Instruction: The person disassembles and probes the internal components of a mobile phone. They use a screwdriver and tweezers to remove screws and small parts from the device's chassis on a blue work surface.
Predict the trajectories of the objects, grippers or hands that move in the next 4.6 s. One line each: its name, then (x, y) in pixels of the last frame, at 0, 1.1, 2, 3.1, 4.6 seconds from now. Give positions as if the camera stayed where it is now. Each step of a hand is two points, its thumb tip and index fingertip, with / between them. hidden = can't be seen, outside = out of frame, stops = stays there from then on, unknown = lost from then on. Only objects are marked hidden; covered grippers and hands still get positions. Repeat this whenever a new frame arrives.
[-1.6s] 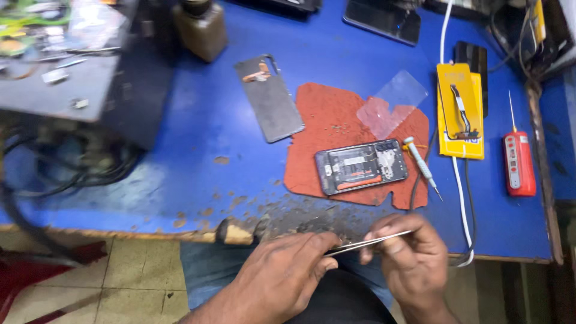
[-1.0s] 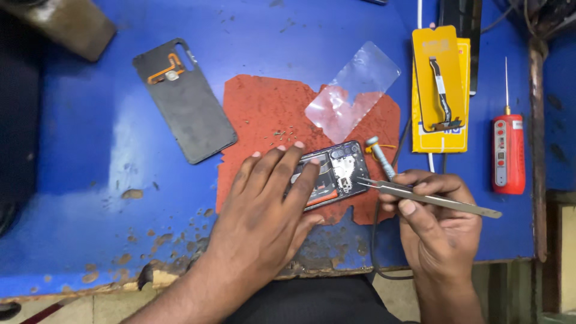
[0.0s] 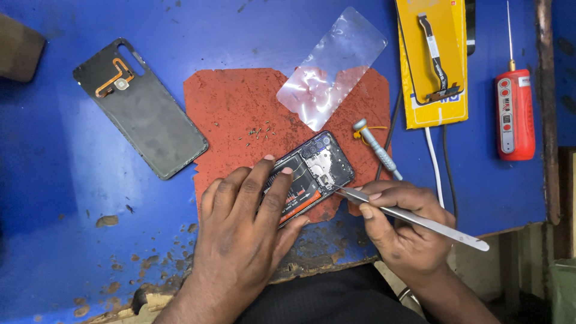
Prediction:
metal tweezers: (412, 218) (342, 242) (368, 248) (349, 229) (356, 231)
left hand: (301, 222)/(284, 171) (320, 212)/(310, 170) (324, 186)/(311, 177) (324, 194)/(317, 158) (332, 190)/(325, 169)
right hand: (364, 206)/(380, 196) (317, 261)/(325, 217) (349, 238)/(352, 219) (316, 269)/(334, 202) (337, 236)/(346, 198)

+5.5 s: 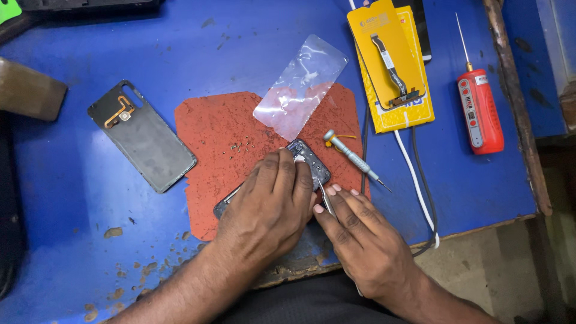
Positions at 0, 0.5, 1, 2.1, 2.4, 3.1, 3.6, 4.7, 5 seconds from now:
metal tweezers: (338, 234) (337, 234) (339, 197) (343, 184) (335, 185) (335, 183) (330, 184) (337, 178) (338, 175)
left hand: (312, 193)/(296, 158) (311, 194)/(296, 156) (313, 199)/(302, 148) (297, 211)/(288, 154) (291, 218)/(289, 165) (294, 218)/(291, 175) (296, 224)/(289, 181) (298, 224)/(290, 179) (298, 224)/(288, 174)
right hand: (334, 239)/(324, 204) (332, 236)/(322, 202) (318, 211)/(326, 195) (312, 203)/(335, 187) (310, 195)/(326, 193) (311, 196)/(325, 187) (318, 186)/(324, 179) (314, 202)/(328, 176) (319, 196)/(328, 173)

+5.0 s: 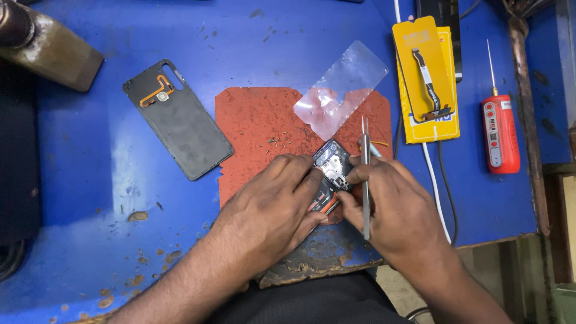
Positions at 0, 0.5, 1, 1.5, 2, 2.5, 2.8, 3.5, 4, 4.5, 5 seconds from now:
metal tweezers: (366, 178) (374, 172) (380, 188) (382, 181) (382, 184) (379, 189) (399, 186) (401, 147) stops
grey precision screwdriver: (380, 157) (380, 157) (380, 157) (380, 157) (380, 157) (380, 157) (380, 157) (401, 155) (395, 177) (374, 183) (376, 171)
left hand: (323, 223)/(319, 173) (321, 222)/(318, 178) (322, 217)/(319, 180) (319, 212)/(324, 170) (321, 212)/(321, 171) (324, 206)/(326, 160) (305, 175)/(314, 162) (316, 223)/(327, 162) (305, 233)/(321, 165) (309, 226)/(320, 165) (309, 224)/(320, 161)
right hand: (341, 197)/(356, 176) (351, 196)/(360, 166) (390, 193)/(391, 157) (372, 192)/(368, 170) (372, 199)/(363, 170) (369, 198)/(365, 174) (389, 186)/(388, 170) (395, 174)/(436, 119) (371, 185)/(414, 150) (355, 197)/(386, 167) (376, 174)/(382, 148)

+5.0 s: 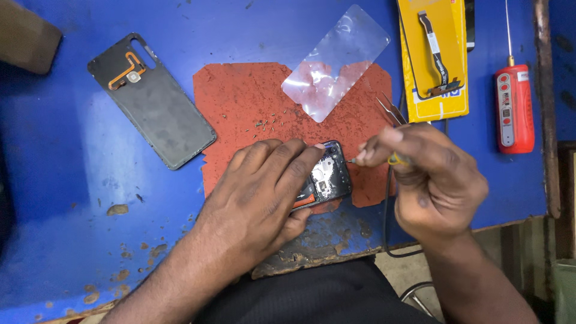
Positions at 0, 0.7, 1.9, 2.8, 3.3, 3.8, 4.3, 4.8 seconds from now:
grey precision screwdriver: (378, 159) (375, 162) (361, 167) (372, 166) (368, 162) (383, 165) (458, 119) (435, 136)
left hand: (305, 214)/(315, 147) (303, 214)/(316, 148) (304, 217)/(316, 149) (301, 216)/(315, 150) (318, 218)/(317, 149) (310, 189)/(314, 145) (284, 125)/(289, 112) (327, 205)/(321, 151)
right hand: (377, 160)/(385, 132) (385, 163)/(389, 137) (371, 164)/(372, 151) (378, 172)/(375, 158) (359, 179)/(377, 136) (379, 160)/(395, 132) (453, 130)/(473, 89) (397, 154)/(405, 126)

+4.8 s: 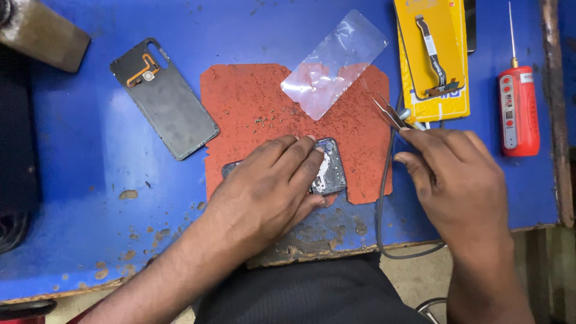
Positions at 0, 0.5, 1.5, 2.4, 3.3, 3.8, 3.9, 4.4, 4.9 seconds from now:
left hand: (324, 203)/(319, 149) (330, 198)/(327, 146) (313, 212)/(305, 174) (313, 208)/(303, 170) (315, 208)/(313, 149) stops
right hand: (397, 155)/(405, 128) (357, 187)/(367, 171) (337, 195)/(340, 183) (335, 193)/(342, 183) (333, 195)/(341, 183) (335, 188)/(344, 181) (334, 189)/(343, 181) (335, 190)/(342, 179) (334, 189)/(340, 176)

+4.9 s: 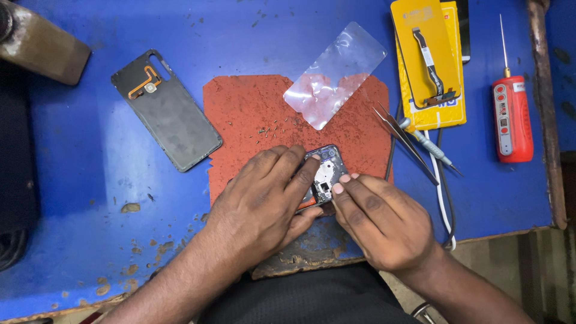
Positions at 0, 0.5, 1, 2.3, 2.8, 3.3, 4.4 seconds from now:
black and silver motherboard cover: (328, 172) (328, 171) (327, 173) (327, 165) (322, 154) (320, 155) (330, 171)
left hand: (318, 215)/(313, 158) (319, 214)/(312, 158) (317, 216)/(310, 157) (309, 219)/(302, 149) (320, 213)/(293, 120) (314, 212)/(292, 131) (312, 216)/(309, 153)
right hand: (335, 197)/(341, 185) (333, 201)/(338, 186) (336, 202)/(342, 187) (341, 180)/(344, 168) (340, 154)/(341, 143) (342, 159)/(342, 149) (324, 191)/(342, 158)

